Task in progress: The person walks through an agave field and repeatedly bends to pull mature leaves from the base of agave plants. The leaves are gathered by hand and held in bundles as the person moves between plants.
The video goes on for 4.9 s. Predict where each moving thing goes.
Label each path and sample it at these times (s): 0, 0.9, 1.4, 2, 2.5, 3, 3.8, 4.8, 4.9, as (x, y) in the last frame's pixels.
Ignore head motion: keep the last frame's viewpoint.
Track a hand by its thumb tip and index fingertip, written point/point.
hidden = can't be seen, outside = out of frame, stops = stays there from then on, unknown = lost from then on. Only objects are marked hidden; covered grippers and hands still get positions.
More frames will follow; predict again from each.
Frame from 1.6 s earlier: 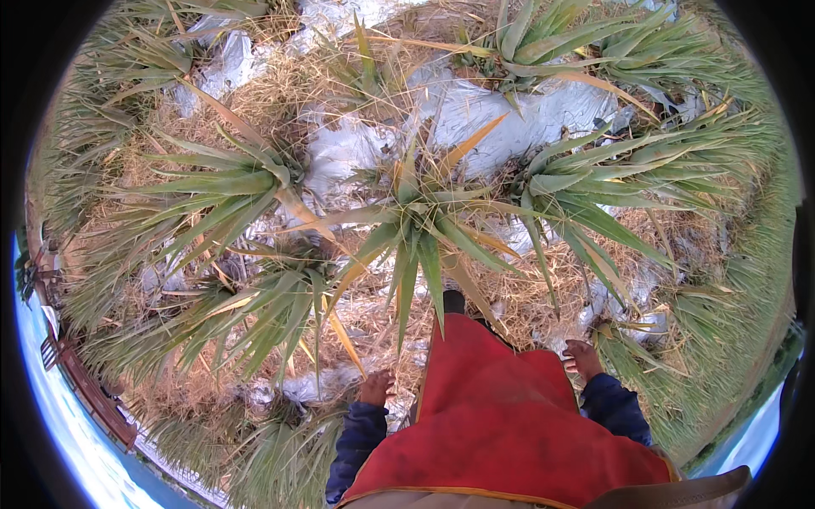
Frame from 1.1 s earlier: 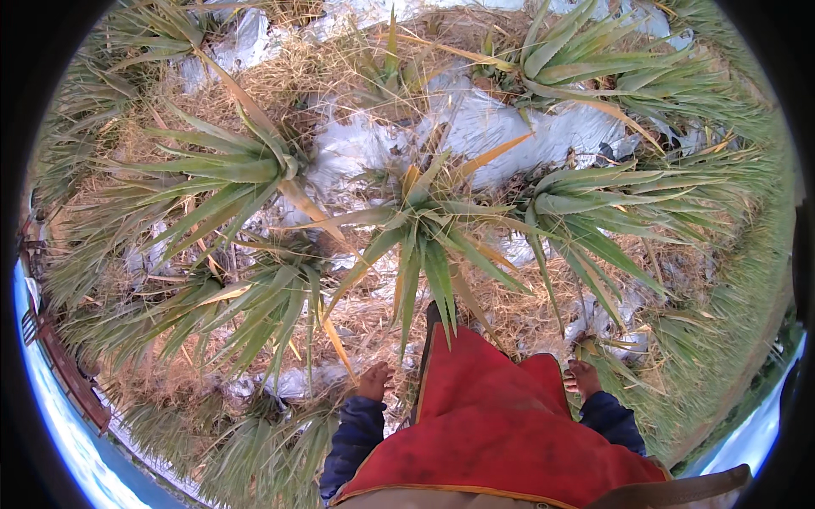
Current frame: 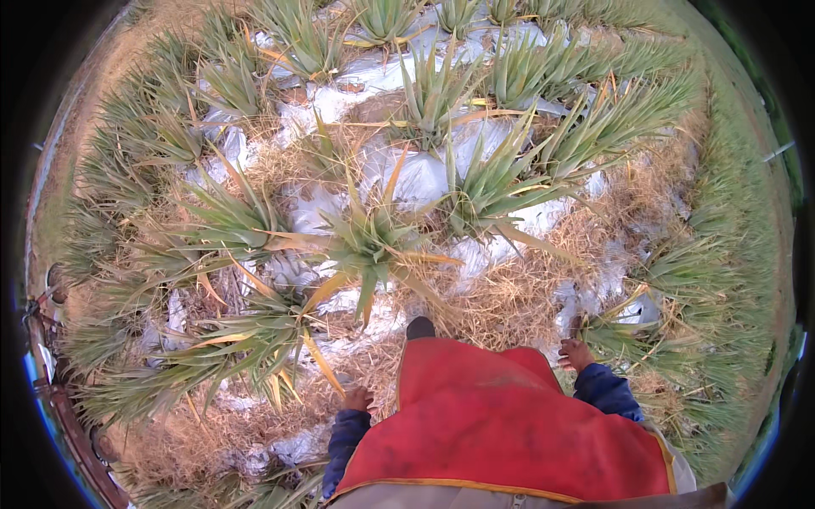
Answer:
large green leafy plant shoot: hidden hidden hidden (357, 218) (357, 218) (365, 234) hidden (385, 206) (378, 182)
left hand: (367, 391)/(364, 382) (300, 269)/(307, 269) (311, 261)/(318, 256) (391, 229)/(398, 233) (401, 245)/(403, 246) (400, 242)/(400, 240) (400, 238)/(399, 235) (392, 239)/(394, 237) (389, 232)/(391, 231)
right hand: (566, 343)/(560, 342) (413, 171)/(413, 176) (363, 187)/(369, 199) (399, 251)/(393, 247) (353, 207)/(360, 210) (369, 235)/(374, 234) (380, 242)/(382, 241) (385, 214)/(385, 211) (376, 189)/(376, 186)

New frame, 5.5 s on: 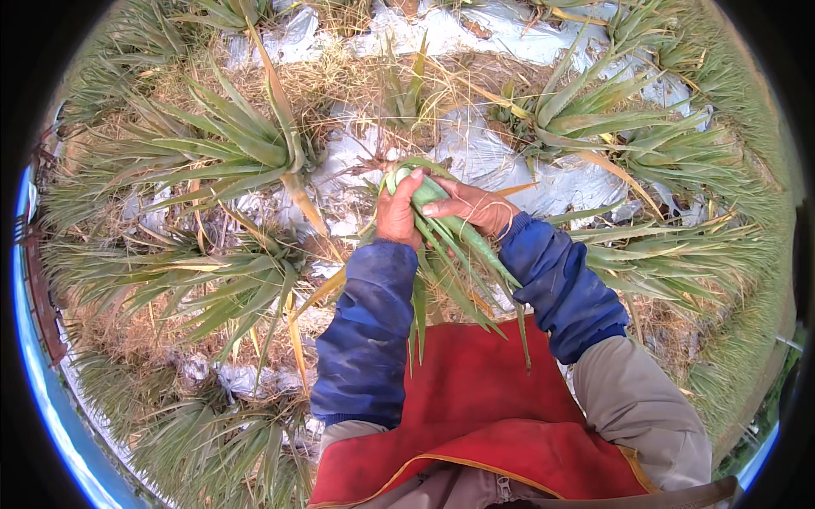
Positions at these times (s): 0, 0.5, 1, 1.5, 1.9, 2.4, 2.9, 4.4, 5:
large green leafy plant shoot: (446, 221) (332, 320) (318, 430) (282, 429) (205, 373) hidden hidden hidden hidden
left hand: (416, 174)/(418, 169) (262, 305)/(283, 284) (291, 398)/(292, 380) (290, 421)/(276, 422) (190, 376)/(178, 381) (311, 382)/(301, 366) (359, 344)/(348, 324) (627, 315)/(620, 308) (651, 374)/(645, 366)
right hand: (427, 210)/(406, 183) (604, 175)/(592, 158) (531, 311)/(520, 277) (512, 371)/(512, 350) (510, 393)/(518, 366) (502, 455)/(508, 443) (512, 458)/(509, 454) (544, 467)/(538, 462) (541, 475)/(536, 468)

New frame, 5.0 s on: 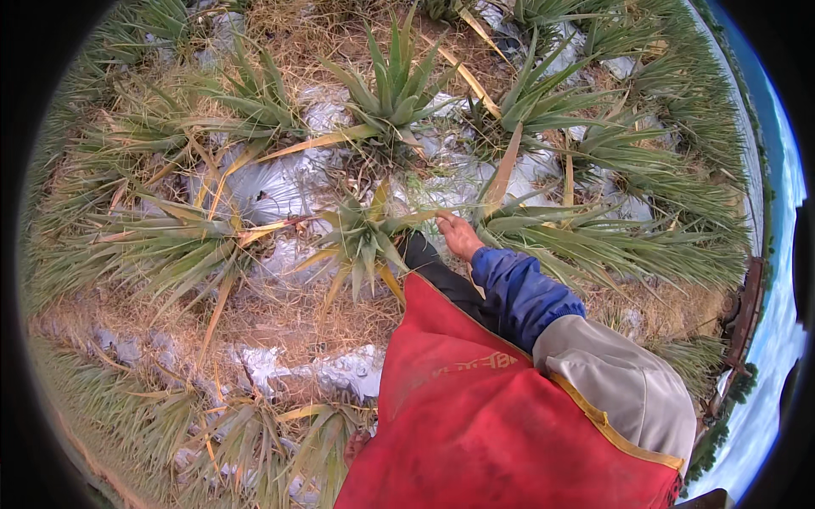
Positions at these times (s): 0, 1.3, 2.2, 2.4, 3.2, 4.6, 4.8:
small green leafy plant shoot: hidden (386, 160) (381, 168) (380, 166) (386, 167) (366, 179) (342, 193)
left hand: (358, 438)/(361, 432) (276, 245)/(276, 244) (382, 170)/(381, 170) (377, 166)/(375, 168) (389, 176)/(390, 179) (362, 190)/(360, 195) (335, 208)/(326, 195)
right hand: (439, 223)/(437, 219) (394, 144)/(392, 151) (386, 144)/(385, 151) (384, 147)/(384, 153) (389, 155)/(388, 152) (390, 157)/(394, 160) (405, 164)/(404, 167)

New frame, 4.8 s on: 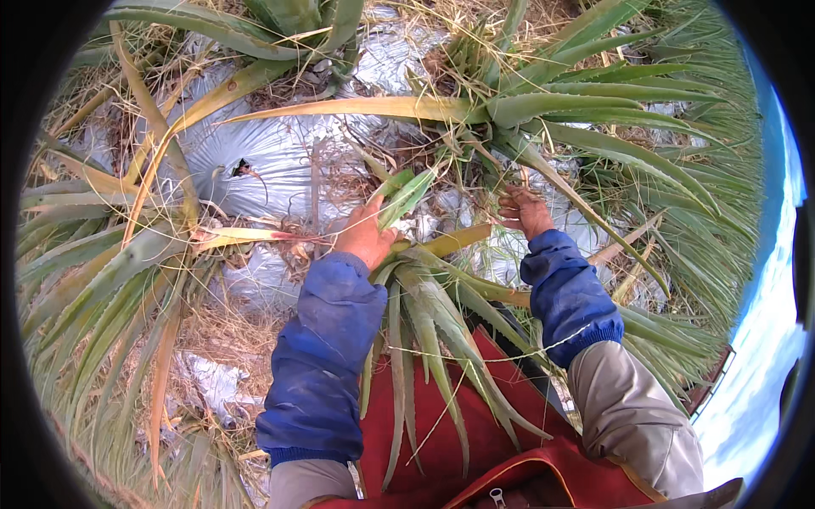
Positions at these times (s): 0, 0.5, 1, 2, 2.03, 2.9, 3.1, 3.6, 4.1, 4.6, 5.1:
small green leafy plant shoot: (402, 197) (407, 216) hidden hidden hidden hidden hidden hidden hidden hidden hidden
left hand: (389, 230)/(376, 196) (311, 418)/(297, 398) (334, 475)/(329, 462) (362, 494)/(367, 486) (362, 493)/(368, 485) (294, 460)/(299, 452) (266, 479)/(273, 465) (219, 482)/(223, 471) outside outside outside
right hand: (515, 188)/(505, 188) (499, 217)/(506, 200) (505, 265)/(493, 259) (198, 439)/(202, 404) (194, 445)/(199, 411) (158, 450)/(161, 427) (177, 437)/(177, 415) (237, 454)/(240, 443) (256, 465)/(259, 454) (268, 444)/(272, 445) (265, 460)/(264, 460)

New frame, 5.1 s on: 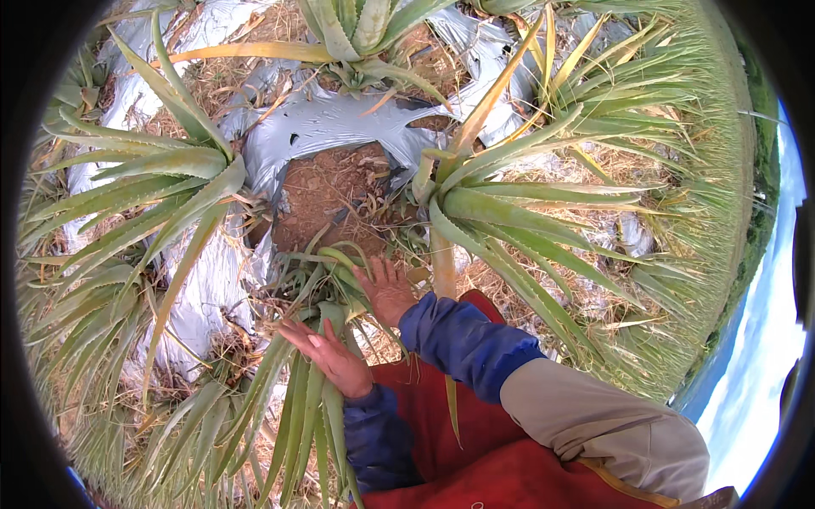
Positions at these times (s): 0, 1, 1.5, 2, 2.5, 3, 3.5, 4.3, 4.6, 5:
left hand: (312, 337)/(280, 324) (370, 386)/(369, 386) (422, 388)/(417, 366) (508, 297)/(494, 283) (593, 202)/(576, 197) (604, 162)/(586, 164) (648, 158)/(628, 154) (674, 157)/(659, 151) (678, 142)/(665, 138) (694, 121)/(681, 116)
right hand: (376, 296)/(361, 266) (585, 395)/(585, 389) (588, 407)/(585, 400) (617, 372)/(612, 365) (610, 390)/(604, 387) (619, 351)/(614, 346) (661, 293)/(654, 290) (688, 272)/(682, 269) (689, 257)/(683, 256) (705, 234)/(697, 235)

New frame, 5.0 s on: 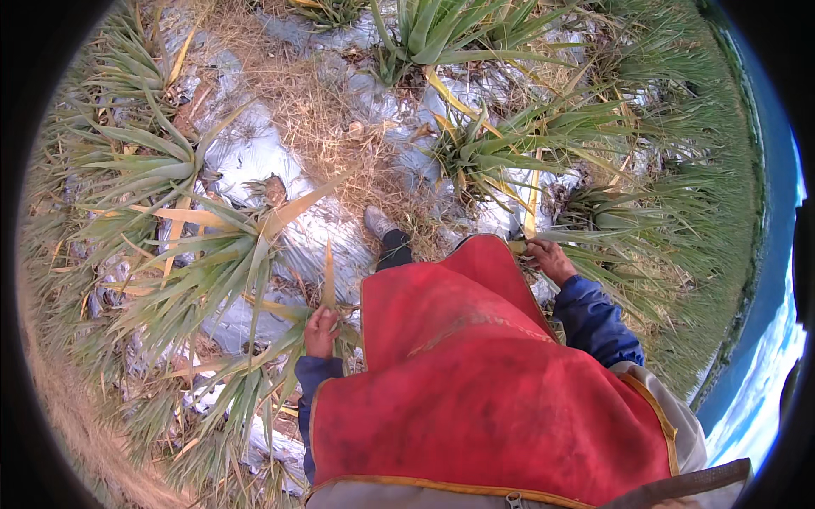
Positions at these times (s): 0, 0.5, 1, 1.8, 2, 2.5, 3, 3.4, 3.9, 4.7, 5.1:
small dark green leafy shoot: hidden hidden (443, 156) (443, 156) (443, 156) (443, 156) (438, 147) (437, 146) (436, 152) (442, 166) (447, 176)
left hand: (324, 311)/(324, 306) (284, 223)/(284, 221) (378, 120)/(377, 122) (438, 158)/(439, 158) (442, 160)/(439, 163) (437, 177)/(436, 168) (404, 139)/(407, 143) (434, 162)/(432, 165) (445, 173)/(444, 176) (452, 183)/(437, 181) (455, 188)/(447, 188)
right hand: (530, 248)/(525, 246) (465, 219)/(465, 217) (448, 203)/(456, 198) (453, 165)/(453, 164) (443, 175)/(447, 169) (461, 164)/(459, 160) (457, 155)/(455, 153) (448, 153)/(451, 150) (450, 162)/(454, 158) (444, 173)/(449, 163) (444, 175)/(448, 165)

